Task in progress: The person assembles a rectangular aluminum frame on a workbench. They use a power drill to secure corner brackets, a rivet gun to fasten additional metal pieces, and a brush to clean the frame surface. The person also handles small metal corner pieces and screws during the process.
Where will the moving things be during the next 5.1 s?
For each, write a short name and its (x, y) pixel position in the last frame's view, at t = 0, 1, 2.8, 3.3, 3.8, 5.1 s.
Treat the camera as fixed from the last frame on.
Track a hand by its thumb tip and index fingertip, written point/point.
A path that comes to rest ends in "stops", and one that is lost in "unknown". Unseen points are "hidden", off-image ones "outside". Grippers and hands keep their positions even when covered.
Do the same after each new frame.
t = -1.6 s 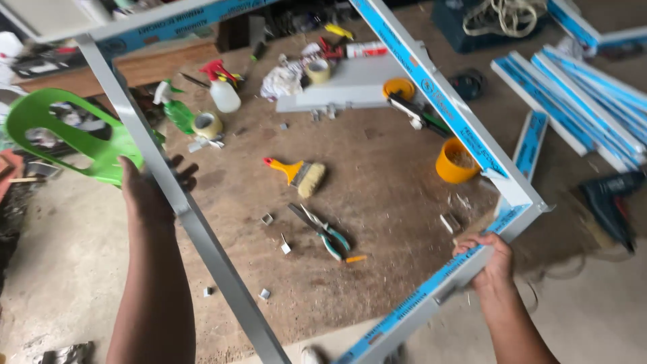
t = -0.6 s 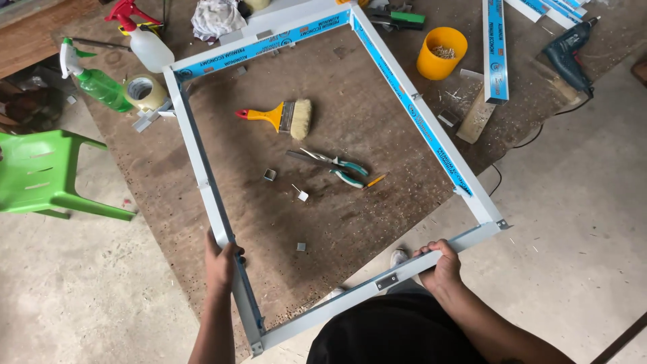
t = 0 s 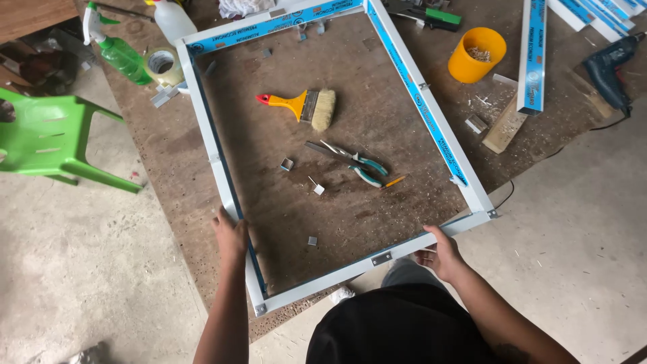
rectangular aluminum frame: (326, 150) (355, 143) (343, 136) (359, 153) (348, 176) (340, 203)
dark teal power drill: (609, 69) hidden hidden hidden hidden (451, 282)
small metal angle bracket with holes: (381, 259) (391, 260) stops
left hand: (244, 224)/(223, 207) (350, 262)/(348, 259) (350, 256)/(348, 246) (386, 261)/(382, 258) (388, 261)/(380, 264) (377, 265)/(376, 264)
right hand: (423, 229)/(425, 238) (411, 256)/(403, 245) (583, 88)/(564, 77) unknown

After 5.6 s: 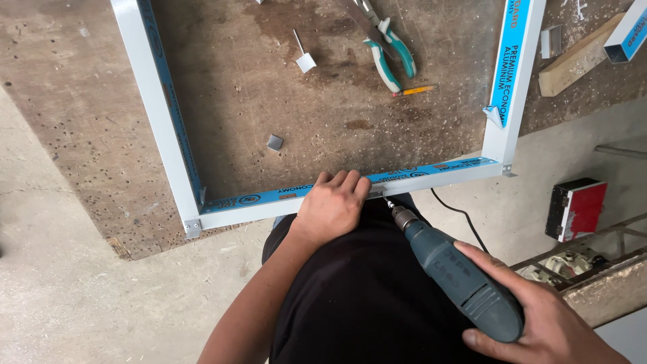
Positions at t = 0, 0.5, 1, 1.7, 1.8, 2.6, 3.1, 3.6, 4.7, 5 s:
dark teal power drill: (463, 278) (460, 277) (457, 276) (451, 276) (447, 277) (446, 269) (449, 265) (453, 265) (460, 258) (472, 270)
right hand: (465, 327)/(458, 239) (461, 323)/(457, 237) (458, 324)/(452, 236) (480, 328)/(442, 233) (474, 326)/(438, 232) (452, 314)/(432, 228) (455, 311)/(435, 226) (457, 310)/(440, 226) (470, 306)/(452, 221) (487, 325)/(465, 233)

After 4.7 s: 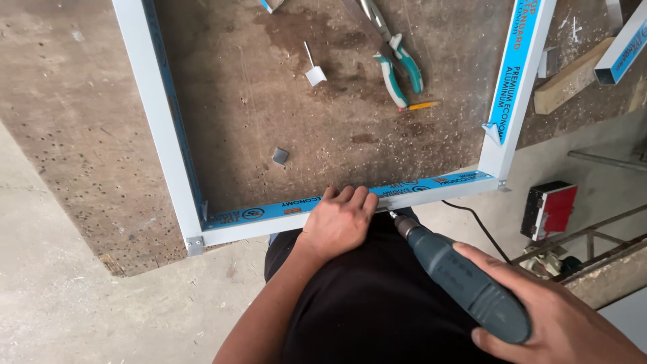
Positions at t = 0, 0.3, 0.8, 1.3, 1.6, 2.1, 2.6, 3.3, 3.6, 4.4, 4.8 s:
rectangular aluminum frame: (334, 101) (346, 100) (359, 82) (343, 76) (341, 76) (335, 76) (335, 77) (332, 74) (335, 72) outside outside
dark teal power drill: (467, 281) (471, 290) (450, 300) (435, 305) (437, 307) (437, 308) (429, 308) (409, 290) (413, 290) (562, 292) outside
small metal angle bracket with holes: (383, 206) (383, 206) (376, 205) (371, 206) (372, 205) (372, 206) (374, 206) (372, 209) (375, 206) (393, 193) (350, 225)
left hand: (364, 209)/(364, 207) (364, 213)/(365, 207) (373, 196)/(392, 205) (382, 199)/(381, 205) (383, 198)/(382, 204) (383, 198)/(382, 205) (384, 198)/(383, 204) (384, 197)/(385, 204) (386, 198)/(386, 206) (401, 185)/(395, 191) (348, 206)/(345, 217)
right hand: (477, 330)/(459, 244) (491, 347)/(470, 255) (484, 349)/(455, 259) (447, 349)/(445, 258) (441, 348)/(441, 256) (439, 348)/(439, 257) (454, 354)/(429, 247) (426, 332)/(408, 234) (440, 339)/(413, 236) (590, 342)/(617, 260) outside

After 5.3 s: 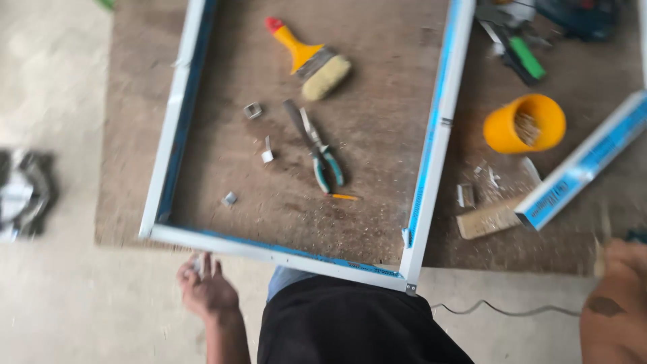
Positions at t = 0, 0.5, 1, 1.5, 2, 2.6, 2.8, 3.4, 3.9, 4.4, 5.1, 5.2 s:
rectangular aluminum frame: (308, 126) (308, 126) (324, 127) (309, 130) (270, 78) (250, 99) (284, 108) (312, 106) stops
dark teal power drill: (586, 271) (602, 239) stops
small metal angle bracket with holes: (200, 265) (226, 258) (226, 254) (187, 244) (75, 165) (67, 74) (95, 56) (64, 65) (123, 169) (104, 169) (121, 120) (115, 121)
small square metal corner piece: hidden hidden hidden (171, 166) (171, 166) (171, 166) (171, 166) (171, 166) (171, 166) (187, 151) hidden hidden
left hand: (192, 269)/(191, 267) (215, 267)/(218, 264) (218, 255)/(220, 251) (178, 248)/(185, 246) (64, 170)/(69, 173) (59, 75)/(55, 71) (84, 55)/(87, 55) (64, 67)/(61, 64) (114, 166)/(119, 168) (95, 161)/(99, 163) (112, 117)/(115, 117) (98, 109)/(109, 111)

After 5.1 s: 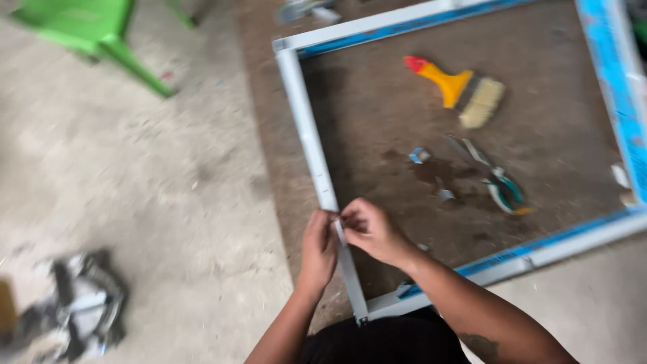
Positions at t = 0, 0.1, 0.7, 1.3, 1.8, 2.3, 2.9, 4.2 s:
rectangular aluminum frame: (465, 142) (465, 142) (429, 147) (465, 154) (456, 151) stops
small metal angle bracket with holes: (337, 222) (341, 227) (376, 229) (358, 189) (327, 181) (310, 170) (312, 168) (314, 174)
left hand: (337, 224)/(341, 223) (335, 223)/(343, 220) (331, 232)/(307, 190) (322, 223)/(303, 189) (263, 238)/(267, 229) (280, 210)/(281, 205) (294, 208)/(290, 199) (294, 209)/(288, 202)
right hand: (343, 231)/(341, 213) (344, 231)/(345, 217) (380, 229)/(383, 204) (360, 191)/(359, 174) (324, 180)/(325, 166) (312, 174)/(312, 157) (310, 178)/(306, 153) (470, 185)/(480, 165)

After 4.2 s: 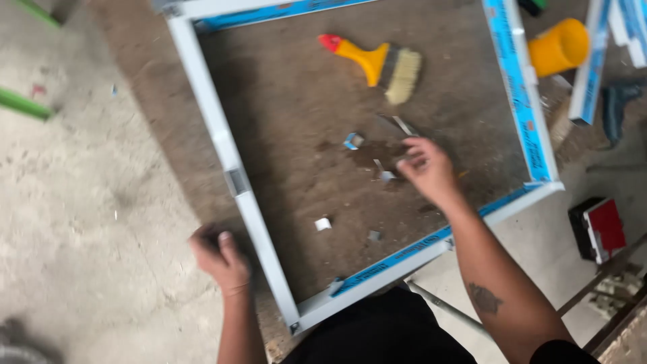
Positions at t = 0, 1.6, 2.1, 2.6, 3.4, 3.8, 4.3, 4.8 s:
small metal angle bracket with holes: hidden hidden hidden (568, 103) (237, 184) (227, 194) (228, 189) (235, 188)
left hand: (223, 235)/(214, 228) (289, 316)/(261, 308) unknown
right hand: (402, 164)/(408, 143) (473, 176)/(473, 161) (552, 113)/(556, 106) (570, 105)/(570, 105) (245, 187)/(234, 172) (234, 194)/(234, 168) (232, 211)/(214, 172) (250, 204)/(223, 177)

